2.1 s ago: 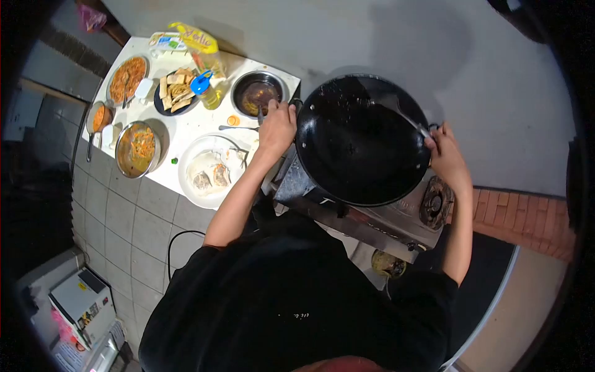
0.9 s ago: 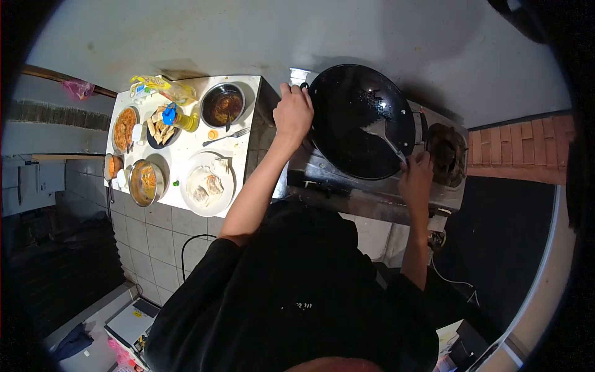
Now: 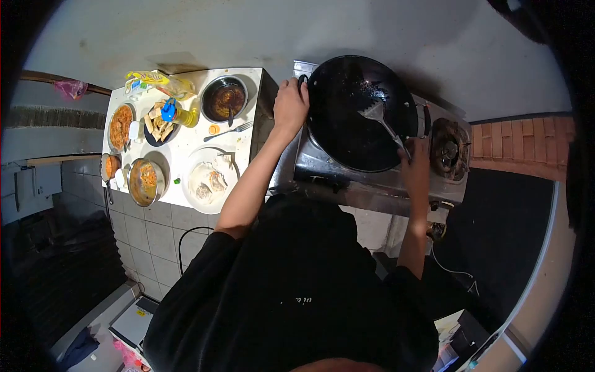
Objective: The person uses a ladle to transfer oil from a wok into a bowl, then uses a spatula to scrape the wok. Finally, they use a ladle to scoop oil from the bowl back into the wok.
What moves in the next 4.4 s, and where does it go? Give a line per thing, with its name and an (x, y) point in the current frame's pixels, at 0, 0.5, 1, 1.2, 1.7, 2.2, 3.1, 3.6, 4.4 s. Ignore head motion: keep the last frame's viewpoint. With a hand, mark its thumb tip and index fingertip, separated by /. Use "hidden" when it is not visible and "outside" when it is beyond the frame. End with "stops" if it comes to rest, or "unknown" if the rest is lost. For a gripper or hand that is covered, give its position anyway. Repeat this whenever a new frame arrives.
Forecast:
metal spatula: (389, 127) (383, 126) (376, 126) stops
small metal ladle: (231, 113) (231, 113) (231, 113) (230, 113) (228, 95) (225, 98) (234, 103) (238, 109) (226, 106)
left hand: (305, 83)/(297, 87) (301, 80)/(288, 85) (205, 126)/(202, 128) (179, 154)/(179, 157) (174, 166)/(175, 171) (174, 163)/(175, 167) (176, 169)/(176, 173) stops
right hand: (404, 150)/(410, 140) (396, 151)/(404, 140) (236, 164)/(238, 145) (223, 130)/(229, 116) (220, 96)/(221, 92) (227, 111)/(215, 102) (235, 99)/(235, 100) (243, 98)/(240, 101) (224, 104)/(224, 103)

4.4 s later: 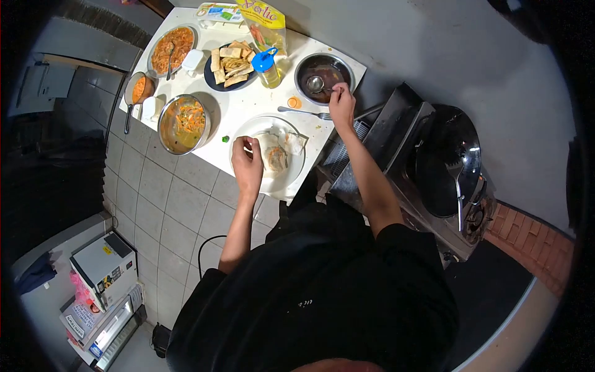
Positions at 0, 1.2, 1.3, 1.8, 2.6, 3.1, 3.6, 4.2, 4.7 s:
small metal ladle: (325, 87) (345, 85) (349, 84) (363, 83) (410, 90) (481, 143) (479, 138) (490, 139) (489, 136)
left hand: (255, 140)/(253, 144) (276, 135)/(272, 138) (276, 135)/(272, 139) (283, 137)/(279, 141) (299, 136)/(295, 140) (346, 134)/(339, 136) (351, 138)/(344, 140) (344, 139)/(337, 141) (332, 135)/(326, 138)
right hand: (337, 89)/(336, 88) (364, 89)/(363, 89) (369, 89)/(367, 89) (387, 88)/(381, 87) (443, 99)/(433, 97) (502, 157)/(495, 154) (497, 140)/(492, 139) (501, 139)/(499, 139) (514, 152)/(506, 150)

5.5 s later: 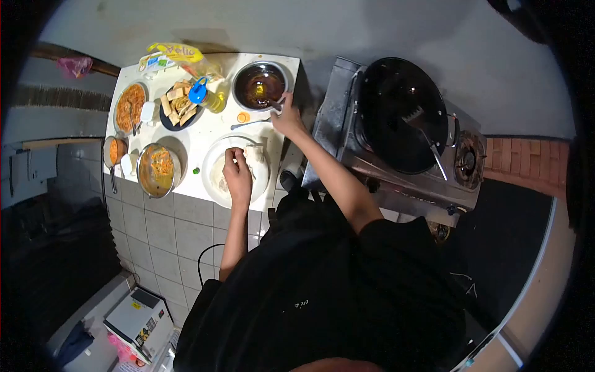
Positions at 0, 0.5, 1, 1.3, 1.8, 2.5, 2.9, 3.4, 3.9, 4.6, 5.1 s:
metal spatula: (427, 138) (425, 134) (427, 104) (433, 132) (438, 144) (434, 155) (432, 148) (437, 172) (418, 156) (410, 151) (426, 143)
left hand: (239, 150)/(242, 154) (365, 95)/(351, 80) (364, 94)/(356, 84) (363, 94)/(355, 85) (362, 96)/(355, 86) (362, 95)/(353, 87) (362, 96)/(354, 88) (362, 97)/(355, 90) (360, 97)/(352, 89) stops
right hand: (272, 111)/(284, 96) (439, 164)/(448, 151) (442, 130)/(442, 113) (453, 156)/(451, 140) (454, 171)/(453, 154) (452, 178)/(448, 162) (449, 178)/(445, 162) (454, 190)/(451, 174) (433, 186)/(431, 170) (422, 182)/(424, 163) (441, 171)/(440, 152)

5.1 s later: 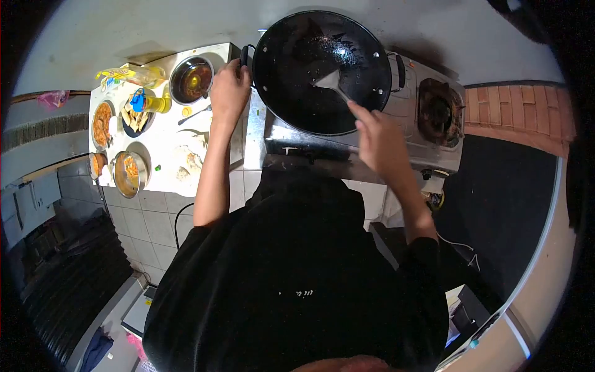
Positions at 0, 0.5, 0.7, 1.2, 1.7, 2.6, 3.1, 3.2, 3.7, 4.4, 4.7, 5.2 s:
metal spatula: (343, 95) (369, 82) (381, 84) (364, 91) (345, 110) (364, 105) (373, 81) (373, 80) (365, 75) (358, 65) (337, 63) (320, 72)
left hand: (244, 66)/(237, 60) (244, 67)/(238, 63) (244, 66)/(238, 60) (244, 67)/(239, 64) (245, 69)/(239, 66) (245, 71)/(239, 66) (243, 72)/(238, 56) (243, 73)/(238, 57) (242, 76)/(237, 60) (239, 77)/(234, 63) stops
right hand: (361, 126)/(354, 102) (400, 97)/(382, 81) (409, 95)/(393, 82) (386, 109)/(373, 95) (362, 135)/(354, 121) (391, 138)/(380, 115) (410, 91)/(407, 72) (409, 79)/(409, 61) (397, 67)/(412, 74) (388, 69)/(404, 79) (373, 72)/(384, 80) (350, 87)/(363, 93)

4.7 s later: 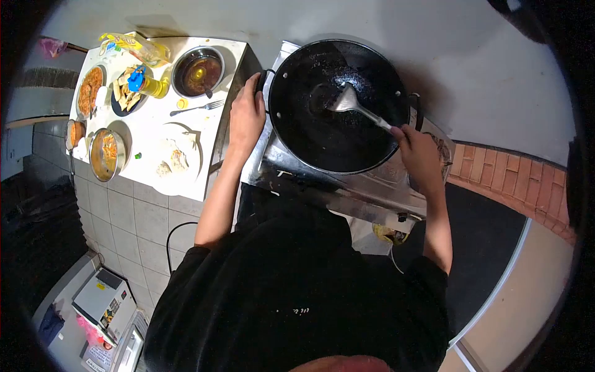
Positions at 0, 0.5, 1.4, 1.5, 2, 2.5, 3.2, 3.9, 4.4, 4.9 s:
black wok: (339, 106) (339, 105) (338, 105) (337, 104) (338, 105) (337, 104) (338, 104) (298, 94) (224, 81) (215, 74)
metal spatula: (363, 111) (345, 115) (353, 138) (346, 139) (369, 126) (361, 101) (378, 85) (323, 47) (229, 46) (209, 35)
left hand: (259, 95)/(258, 77) (259, 94)/(257, 77) (256, 94)/(255, 78) (257, 95)/(255, 78) (256, 93)/(255, 78) (254, 95)/(253, 79) (257, 93)/(254, 77) (215, 107)/(211, 94) (167, 115)/(164, 105) (170, 109)/(170, 101)
right hand: (396, 132)/(401, 139) (371, 139)/(378, 146) (375, 166)/(380, 172) (368, 166)/(373, 172) (393, 151)/(396, 156) (389, 131)/(394, 139) (405, 100)/(413, 99) (355, 54)/(373, 67) (253, 36)/(278, 29) (220, 26)/(250, 13)

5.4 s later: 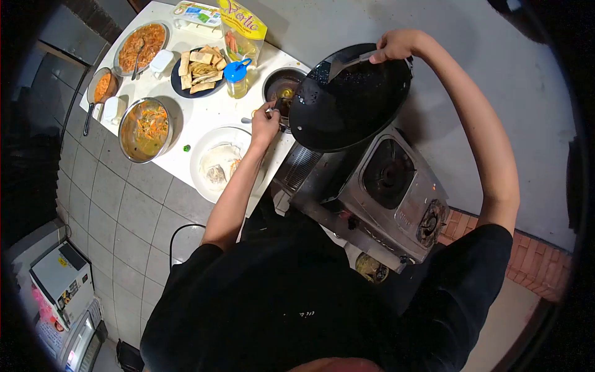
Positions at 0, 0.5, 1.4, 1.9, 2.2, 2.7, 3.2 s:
black wok: (350, 98) (342, 84) (343, 84) (351, 79) (357, 85) (364, 90) (363, 93)
metal spatula: (354, 61) (336, 44) (333, 41) (348, 51) (360, 62) (356, 49) (371, 61)
left hand: (276, 111)/(277, 105) (283, 110)/(285, 105) (281, 115)/(277, 106) (287, 113)/(279, 104) (295, 117)/(285, 108) (300, 118)/(292, 107) (285, 111)/(276, 100)
right hand: (369, 63)/(382, 57) (345, 45)/(361, 36) (347, 42)/(362, 35) (367, 56)/(378, 46) (381, 71)/(385, 56) (377, 57)/(385, 50) (399, 70)/(414, 71)

